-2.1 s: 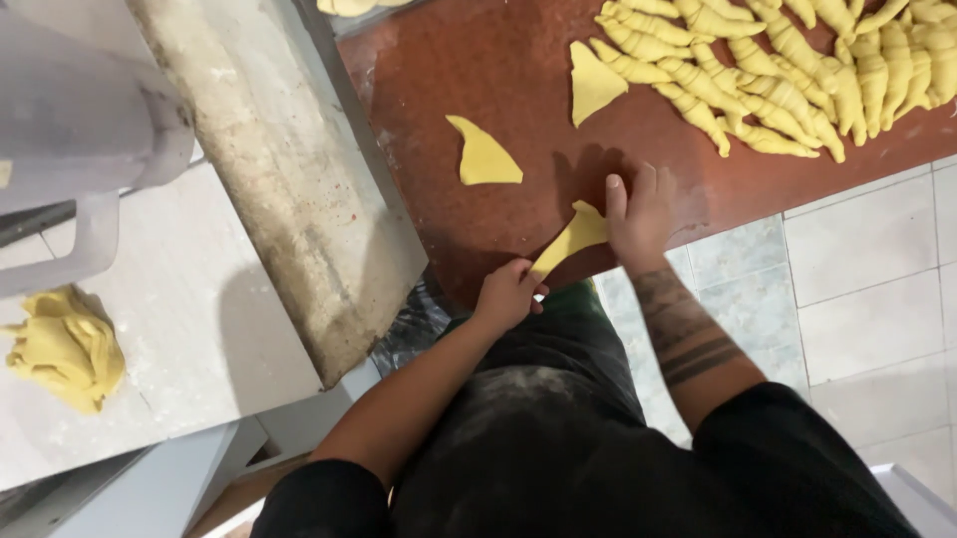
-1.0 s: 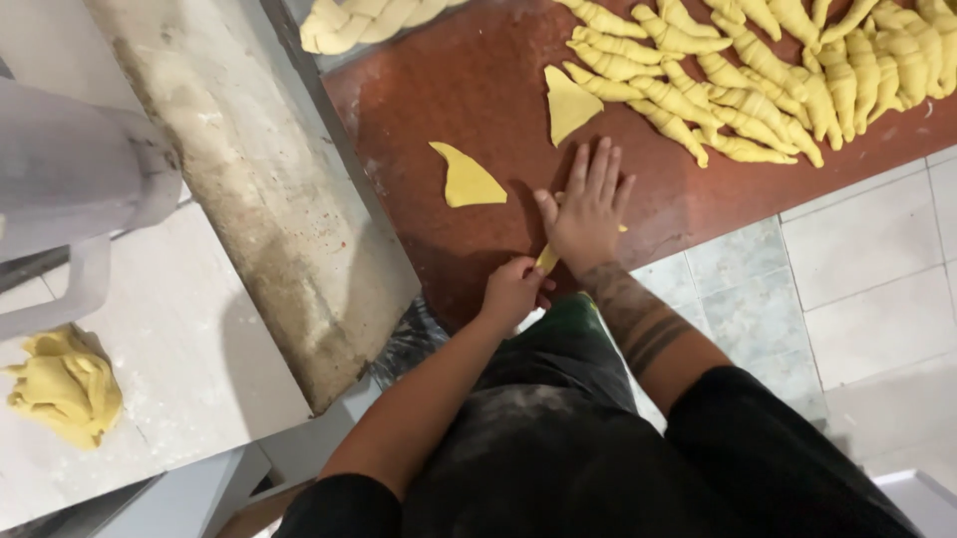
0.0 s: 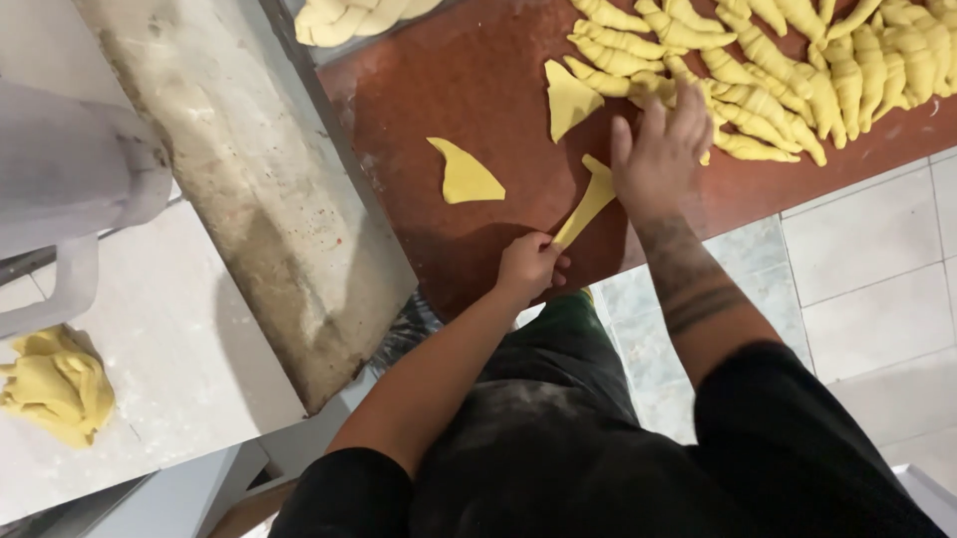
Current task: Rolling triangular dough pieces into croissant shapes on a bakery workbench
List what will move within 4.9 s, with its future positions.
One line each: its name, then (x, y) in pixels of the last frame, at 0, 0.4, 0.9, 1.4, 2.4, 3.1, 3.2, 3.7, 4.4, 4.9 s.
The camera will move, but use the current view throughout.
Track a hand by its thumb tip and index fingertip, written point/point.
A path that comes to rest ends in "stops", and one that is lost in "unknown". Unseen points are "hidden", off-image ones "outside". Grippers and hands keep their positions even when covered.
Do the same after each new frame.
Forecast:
yellow croissant dough piece: (592, 196) (563, 239) (559, 229) (584, 188) (548, 241) (527, 140) (522, 97) stops
yellow croissant dough piece: (467, 175) (467, 175) (467, 175) (467, 175) (467, 175) (474, 171) (477, 170) (561, 208) (565, 229) (561, 250)
left hand: (556, 244)/(563, 251) (551, 258)/(554, 265) (545, 261)/(546, 262) (564, 221)/(560, 218) (474, 298)/(477, 294) (475, 188)/(440, 176) (479, 187)/(457, 181) (563, 198)/(557, 161) (574, 244)/(555, 231) (522, 287)/(524, 300)
right hand: (620, 115)/(645, 91) (554, 164)/(607, 117) (564, 190)/(589, 155) (594, 191)/(609, 180) (528, 259)/(572, 201) (536, 170)/(541, 128) (536, 136)/(540, 84) (567, 193)/(540, 171) (555, 201)/(554, 205) (581, 196)/(599, 204)

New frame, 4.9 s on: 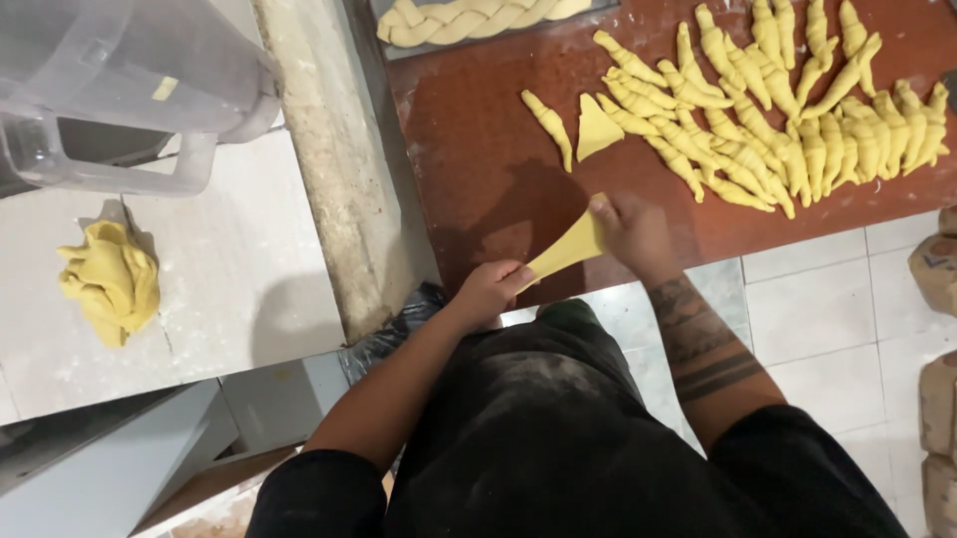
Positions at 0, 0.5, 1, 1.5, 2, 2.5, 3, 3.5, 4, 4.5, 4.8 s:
yellow croissant dough piece: (573, 245) (579, 228) (587, 224) (592, 224) (591, 217) (552, 257) (580, 251) (583, 223) (564, 228) (547, 231) (558, 242)
left hand: (536, 271)/(533, 287) (535, 270)/(528, 282) (591, 191)/(602, 174) (580, 212)/(594, 192) (569, 259)/(558, 245) (539, 278)/(533, 290) (536, 282)/(538, 295) (550, 265)/(546, 280) (547, 269)/(545, 284) (536, 269)/(532, 288) (535, 275)/(535, 282)
right hand: (594, 203)/(606, 215) (589, 190)/(604, 180) (616, 223)/(631, 215) (613, 236)/(634, 210) (628, 178)/(635, 181) (545, 197)/(591, 157) (512, 258)/(541, 198) (604, 219)/(609, 205) (555, 207)/(602, 173) (524, 260)/(560, 214) (569, 250)/(575, 232)

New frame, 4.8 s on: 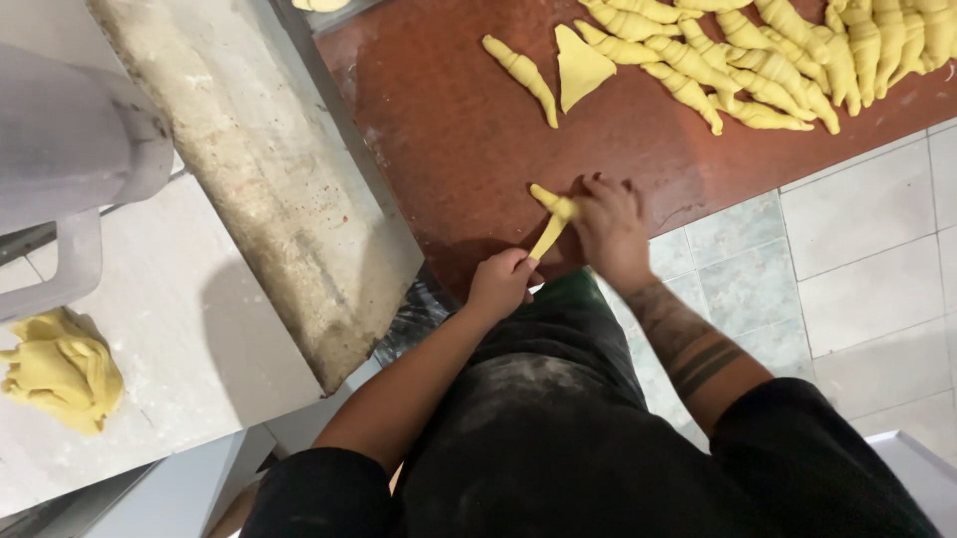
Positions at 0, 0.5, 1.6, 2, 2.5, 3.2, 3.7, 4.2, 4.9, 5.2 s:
yellow croissant dough piece: (556, 211) (569, 175) (541, 221) (576, 157) (556, 217) (527, 228) (701, 111) outside outside outside
yellow croissant dough piece: (580, 67) (580, 67) (580, 67) (580, 67) (580, 67) (580, 67) (580, 65) (578, 81) (590, 156) (588, 167)
left hand: (534, 257)/(536, 262) (552, 237)/(555, 255) (534, 259)/(534, 261) (560, 208)/(557, 204) (484, 263)/(488, 263) (474, 260)/(478, 255) (572, 83)/(562, 65) (600, 85)/(582, 69) (616, 174)/(603, 191) (544, 233)/(553, 252)
right hand: (571, 218)/(574, 197) (573, 122)/(598, 82) (548, 248)/(554, 218) (595, 142)/(608, 112) (496, 285)/(530, 229) (534, 255)/(540, 229) (726, 121)/(734, 91) outside (605, 128)/(604, 129) (606, 91)/(614, 102)

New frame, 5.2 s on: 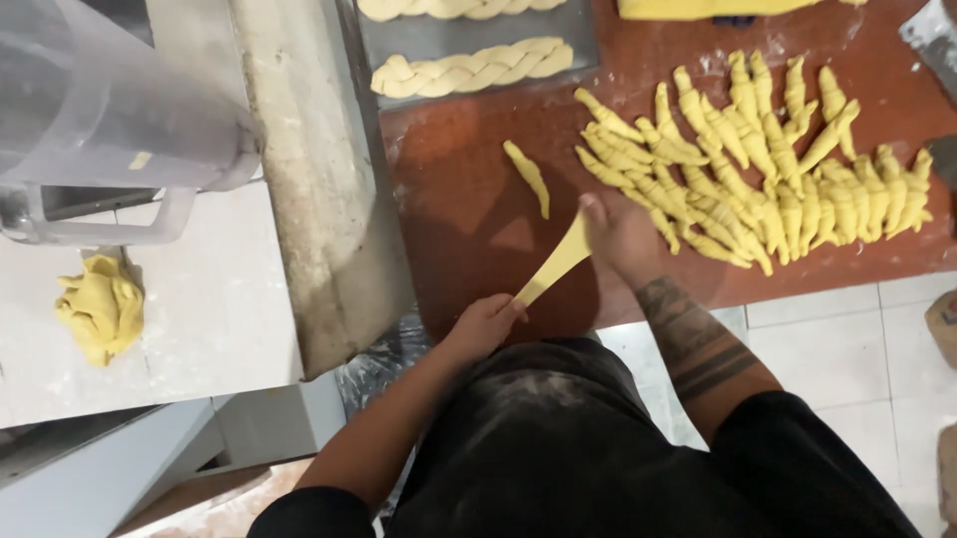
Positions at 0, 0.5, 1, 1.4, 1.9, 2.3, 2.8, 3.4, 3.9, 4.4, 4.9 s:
yellow croissant dough piece: (565, 254) (560, 269) (561, 254) (529, 291) (567, 259) (563, 261) (529, 281) (574, 243) (546, 261) (530, 290) (564, 246)
left hand: (518, 296)/(522, 314) (500, 319)/(504, 324) (514, 307)/(519, 313) (512, 308)/(514, 313) (516, 308)/(519, 311) (521, 297)/(526, 314) (498, 321)/(499, 330) (529, 284)/(532, 295) (514, 293)/(513, 309) (513, 303)/(511, 318) (537, 276)/(535, 287)
right hand: (585, 199)/(592, 209) (581, 218)/(599, 238) (589, 200)/(600, 200) (528, 248)/(568, 221) (592, 241)/(599, 243) (584, 184)/(636, 167) (512, 257)/(561, 228) (586, 243)/(596, 232) (523, 246)/(564, 216) (525, 304)/(554, 267) (564, 259)/(577, 245)

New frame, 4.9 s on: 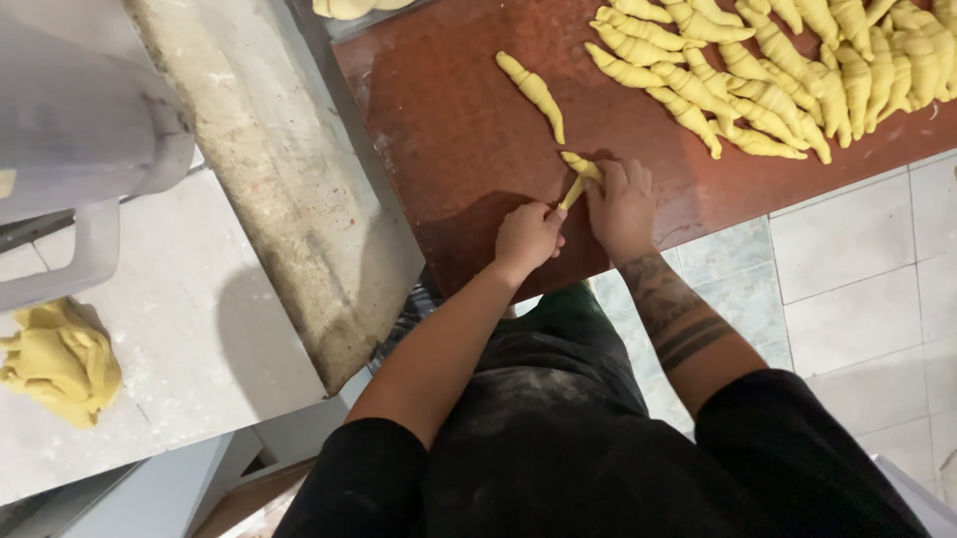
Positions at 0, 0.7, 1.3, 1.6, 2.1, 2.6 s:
yellow croissant dough piece: (583, 170) (563, 206) (536, 234) (523, 252) (632, 183) outside
left hand: (562, 214)/(560, 226) (525, 247)/(517, 259) (481, 306)/(481, 303) (525, 265)/(499, 234) (639, 187)/(619, 171) (606, 186)/(586, 180)
right hand: (585, 185)/(598, 167) (516, 200)/(564, 153) (534, 257)/(542, 218) (524, 274)/(524, 237) (628, 209)/(638, 171) outside

